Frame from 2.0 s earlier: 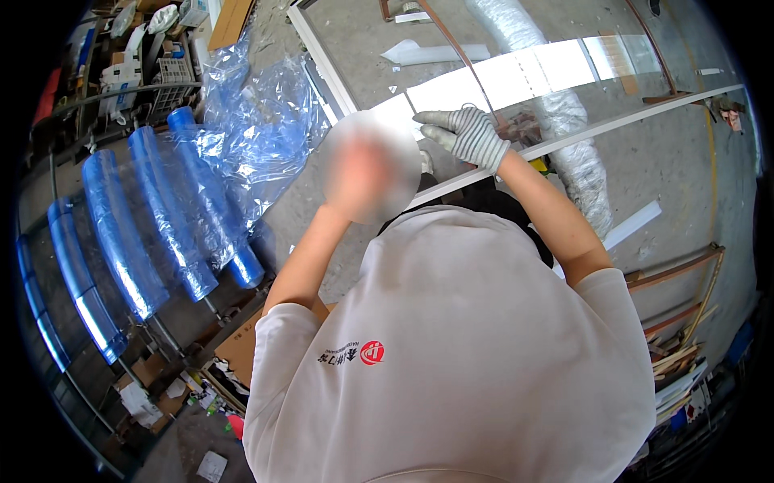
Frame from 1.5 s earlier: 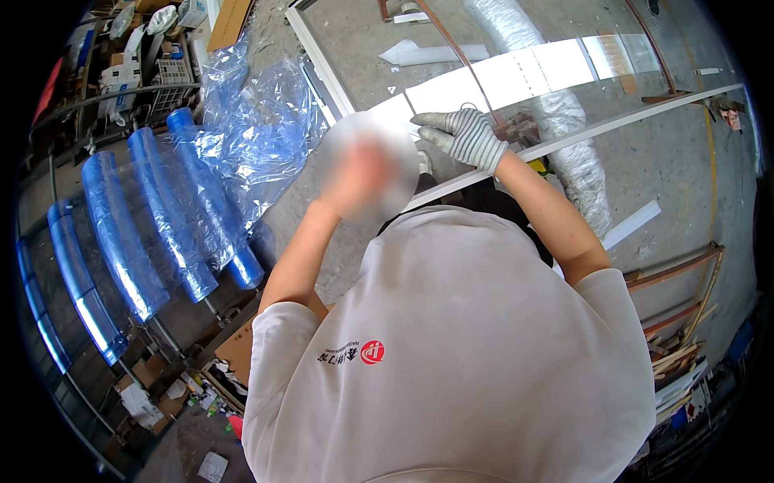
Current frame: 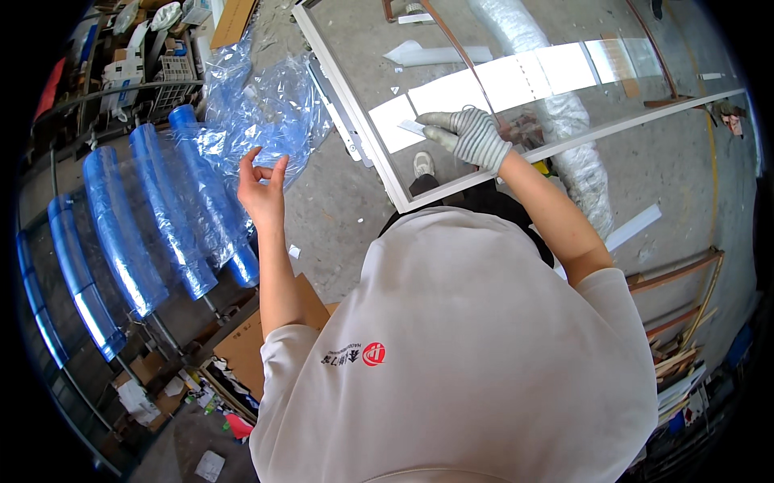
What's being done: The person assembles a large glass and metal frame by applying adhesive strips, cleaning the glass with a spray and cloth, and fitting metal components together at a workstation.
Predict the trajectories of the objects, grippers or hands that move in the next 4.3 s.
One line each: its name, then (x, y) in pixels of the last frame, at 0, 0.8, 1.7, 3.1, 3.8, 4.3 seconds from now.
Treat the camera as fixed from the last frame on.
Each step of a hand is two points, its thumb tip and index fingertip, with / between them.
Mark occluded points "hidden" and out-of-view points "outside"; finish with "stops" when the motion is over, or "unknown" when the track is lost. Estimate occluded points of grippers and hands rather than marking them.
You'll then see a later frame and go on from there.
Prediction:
metal scraper blade with green cord: (420, 129) (403, 133) (381, 52) (333, 3) (334, 15) (334, 11)
left hand: (286, 160)/(268, 151) (355, 163)/(339, 138) (395, 184)/(363, 118) (399, 195)/(371, 122) unknown
right hand: (426, 133)/(423, 122) (409, 143)/(399, 134) (380, 64)/(390, 46) (327, 4)/(331, 5) (334, 19)/(340, 12) (346, 17)/(340, 5)

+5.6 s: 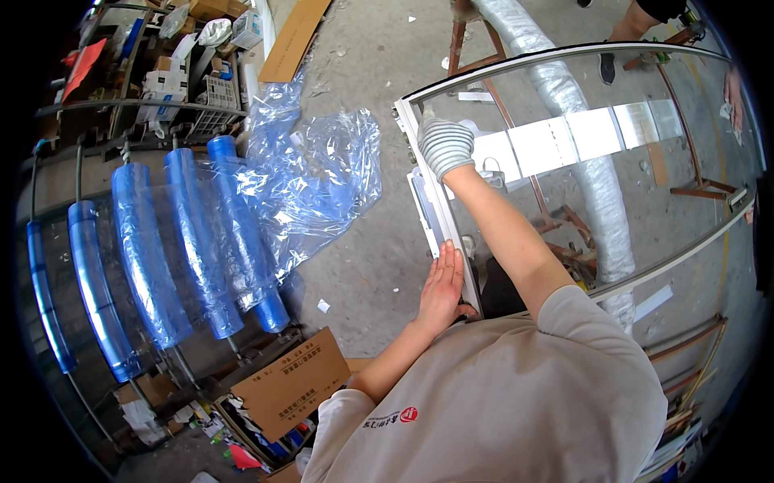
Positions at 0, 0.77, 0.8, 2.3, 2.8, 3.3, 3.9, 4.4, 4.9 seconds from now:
metal scraper blade with green cord: (428, 117) (430, 111) (430, 111) (427, 102) (424, 104) (432, 109) (455, 125) (475, 159) (476, 159)
right hand: (429, 125)/(433, 119) (424, 115)/(431, 109) (425, 115)/(431, 110) (424, 111)/(423, 104) (438, 110)/(423, 91) (439, 117)/(426, 102) (458, 133)/(452, 117) (482, 169)/(481, 159) (482, 169)/(479, 156)

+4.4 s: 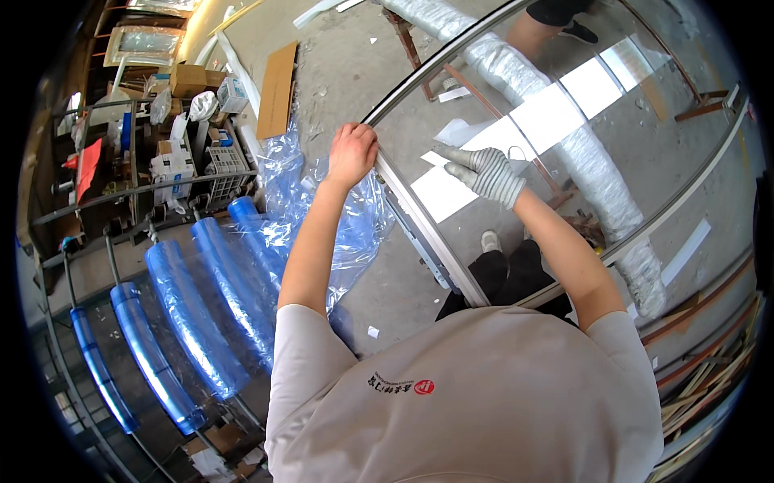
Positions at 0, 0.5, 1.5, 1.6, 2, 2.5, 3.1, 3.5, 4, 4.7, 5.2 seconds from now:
metal scraper blade with green cord: (440, 162) (440, 162) (439, 161) (433, 153) (394, 145) (385, 143) (384, 135) (388, 121) (389, 121) (435, 139) (476, 142)
left hand: (375, 145)/(373, 139) (365, 150)/(373, 146) (363, 153)/(356, 158) (349, 168)/(339, 158) (436, 209)/(396, 190) (440, 210)/(398, 189) unknown
right hand: (448, 170)/(447, 159) (447, 170)/(444, 157) (445, 167)/(445, 157) (438, 161)/(439, 150) (399, 154)/(395, 141) (390, 149)/(383, 136) (383, 139)/(383, 128) (392, 123)/(391, 117) (390, 124)/(391, 117) (439, 142)/(445, 138) (484, 145)/(488, 144)

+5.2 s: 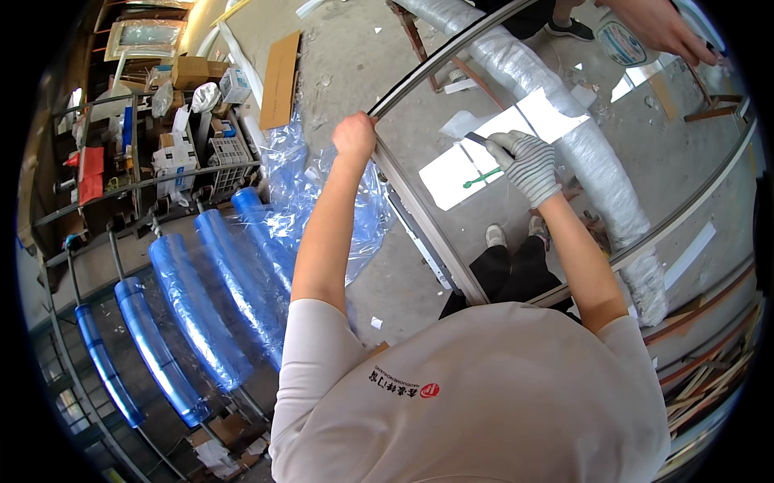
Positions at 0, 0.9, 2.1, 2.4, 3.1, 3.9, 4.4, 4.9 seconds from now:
metal scraper blade with green cord: (483, 141) (482, 138) (480, 139) (480, 140) (480, 133) (390, 120) (388, 117) (387, 124)
left hand: (375, 121)/(362, 125) (367, 148)/(368, 123) (364, 120)/(357, 116) (359, 121)/(354, 118) (394, 163)/(367, 143) (440, 202)/(402, 181) (443, 204)/(405, 180) unknown
right hand: (491, 145)/(495, 143) (490, 143)/(493, 139) (487, 142)/(490, 140) (486, 141)/(491, 139) (484, 133)/(488, 128) (385, 122)/(390, 115) (387, 122)/(388, 112) (388, 130)/(383, 117)

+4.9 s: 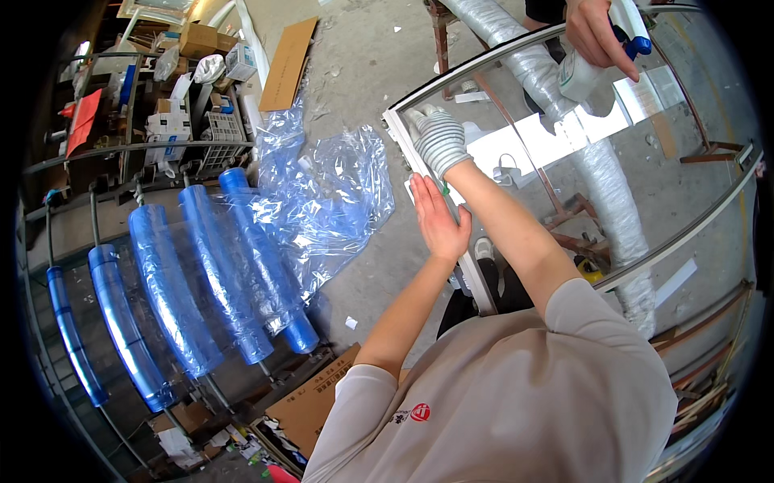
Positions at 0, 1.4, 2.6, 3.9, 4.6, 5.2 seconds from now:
metal scraper blade with green cord: (414, 118) (419, 110) (426, 112) (425, 110) (433, 135) (424, 117)
right hand: (415, 125)/(411, 111) (419, 118)/(412, 108) (424, 119)/(419, 110) (425, 119)/(414, 106) (436, 134)/(426, 123) (427, 120)/(416, 110)

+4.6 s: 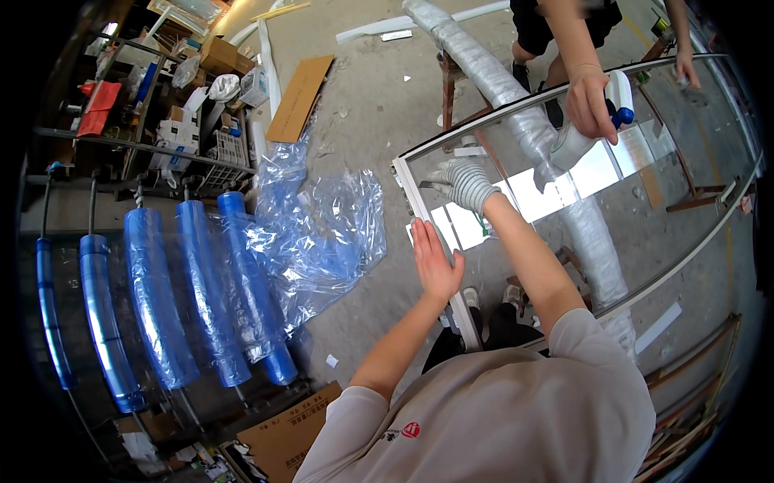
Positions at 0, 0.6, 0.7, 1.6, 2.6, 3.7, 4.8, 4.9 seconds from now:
metal scraper blade with green cord: (435, 185) (429, 167) (426, 166) (479, 214) (525, 307) (507, 219) (443, 164) (440, 166)
right hand: (438, 184)/(430, 173) (432, 170)/(422, 160) (430, 170)/(421, 161) (476, 205)/(469, 200) (516, 309)/(514, 305) (513, 222)/(513, 224) (450, 170)/(439, 161) (447, 171)/(437, 163)

